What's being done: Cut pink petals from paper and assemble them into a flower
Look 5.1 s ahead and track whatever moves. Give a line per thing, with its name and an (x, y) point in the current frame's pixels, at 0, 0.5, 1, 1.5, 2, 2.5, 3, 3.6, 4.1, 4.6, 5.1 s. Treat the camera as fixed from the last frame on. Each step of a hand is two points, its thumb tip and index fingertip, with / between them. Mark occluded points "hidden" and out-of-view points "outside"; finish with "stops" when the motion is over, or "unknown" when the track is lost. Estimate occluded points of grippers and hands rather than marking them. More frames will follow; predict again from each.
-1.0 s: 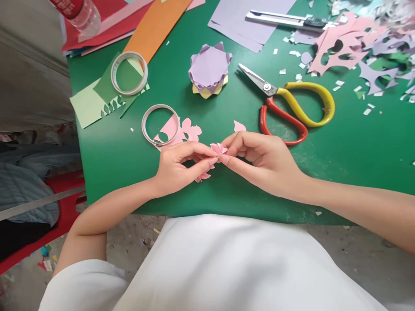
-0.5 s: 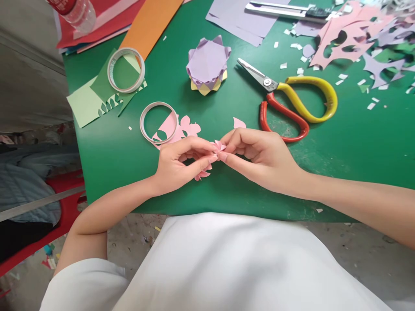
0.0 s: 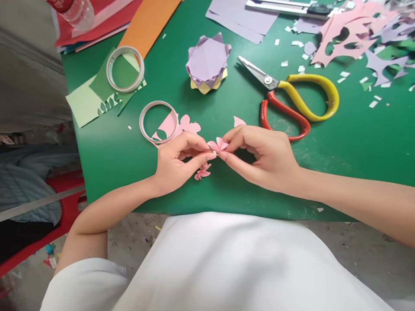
left hand: (215, 156)/(207, 154) (215, 155)/(210, 154) (215, 155)/(208, 152) (214, 154)/(212, 148) (218, 160)/(207, 147) (215, 156)/(211, 158) (216, 158)/(213, 160) (212, 163)/(206, 170) (212, 154)/(212, 158) stops
right hand: (220, 152)/(227, 157) (223, 153)/(227, 161) (224, 154)/(224, 163) (221, 154)/(222, 159) (221, 151)/(223, 157) (221, 153)/(222, 158) (219, 160)/(222, 152) (221, 151)/(227, 145) (220, 158)/(224, 158) stops

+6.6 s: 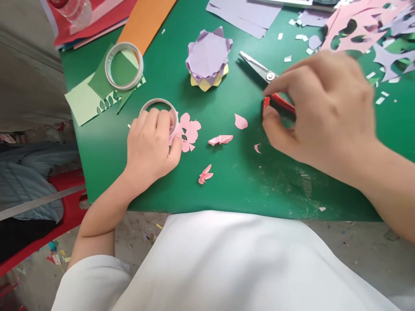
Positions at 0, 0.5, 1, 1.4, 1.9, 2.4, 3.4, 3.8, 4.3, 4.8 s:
pink paper flower: (220, 140) (220, 140) (220, 140) (220, 140) (220, 140) (220, 140) (217, 140) (225, 141) (222, 154) (220, 158)
thin white tape roll: (159, 116) (159, 105) (187, 121) (197, 131) (197, 132) (165, 113) (155, 121) stops
red and yellow scissors: (276, 84) (288, 79) (280, 121) (261, 132) (259, 138) (289, 99) (276, 85) stops
left hand: (181, 134)/(174, 131) (169, 125)/(168, 127) (197, 149)/(198, 129) (204, 155)/(210, 148) (203, 154)/(209, 150) (178, 136)/(184, 146) (202, 146)/(212, 150) (204, 150)/(211, 135) (213, 164)/(211, 155) (213, 164)/(214, 157)
right hand: (260, 112)/(260, 96) (288, 109)/(301, 79) (242, 148)/(274, 102) (253, 128)/(273, 124) (271, 120)/(291, 137) (266, 102)/(302, 91) (226, 142)/(227, 142) (226, 141)/(232, 149) (219, 159)/(227, 163) (214, 165)/(222, 165)

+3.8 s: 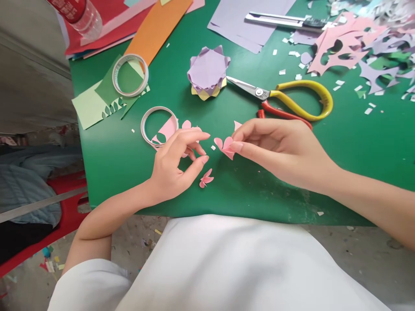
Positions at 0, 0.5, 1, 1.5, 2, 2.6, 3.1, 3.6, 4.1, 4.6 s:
pink paper flower: (225, 147) (222, 159) stops
left hand: (206, 155)/(212, 141) (214, 168)/(213, 160) (213, 168)/(216, 162) (214, 165)/(211, 163) (213, 164)/(208, 160) (216, 165)/(208, 164) (215, 166)/(211, 167) (215, 167)/(213, 162) (208, 158)/(212, 162) (217, 167)/(212, 151)
right hand: (226, 146)/(232, 154) (220, 164)/(228, 167) (216, 169)/(223, 169) (218, 163)/(223, 168) (224, 165)/(230, 160) (225, 163)/(222, 170) (222, 164)/(226, 178) (224, 162)/(229, 175) (223, 159)/(229, 168) (225, 160)/(229, 168)

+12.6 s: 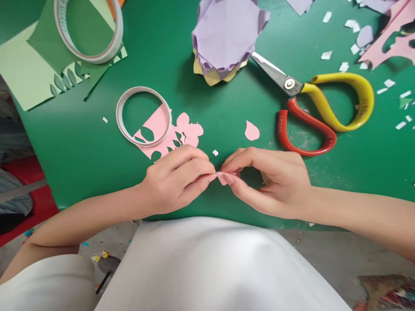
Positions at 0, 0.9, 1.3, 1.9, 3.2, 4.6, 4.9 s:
pink paper flower: (224, 177) (216, 176) (215, 176) (216, 176) (226, 174) (228, 168) (238, 161)
left hand: (213, 170)/(212, 179) (210, 169)/(210, 178) (208, 167)/(208, 178) (205, 167)/(211, 178) (196, 165)/(212, 179) (199, 149)/(216, 152) (215, 139)/(225, 144)
right hand: (224, 172)/(227, 180) (221, 172)/(223, 184) (222, 172)/(224, 183) (222, 171)/(224, 182) (229, 176)/(226, 187) (232, 171)/(231, 182) (243, 163)/(246, 170)

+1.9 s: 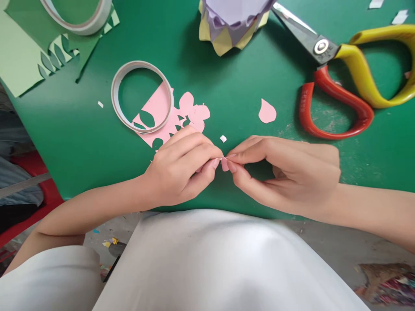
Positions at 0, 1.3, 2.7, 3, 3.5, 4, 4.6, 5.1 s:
pink paper flower: (224, 163) (237, 162) (239, 154) (252, 146) (251, 127) (247, 140) (247, 137) (241, 126)
left hand: (212, 154)/(219, 167) (202, 152)/(220, 167) (206, 133)/(225, 136) (224, 121)/(236, 125) (228, 113)/(240, 124) (244, 139)/(243, 137) (240, 142)/(242, 149) (240, 135)/(236, 137)
right hand: (231, 159)/(234, 170) (240, 164)/(237, 176) (243, 158)/(243, 169) (257, 148)/(262, 154) (262, 132)/(263, 133) (247, 141)/(253, 139) (252, 143)/(255, 141) (249, 135)/(251, 142)

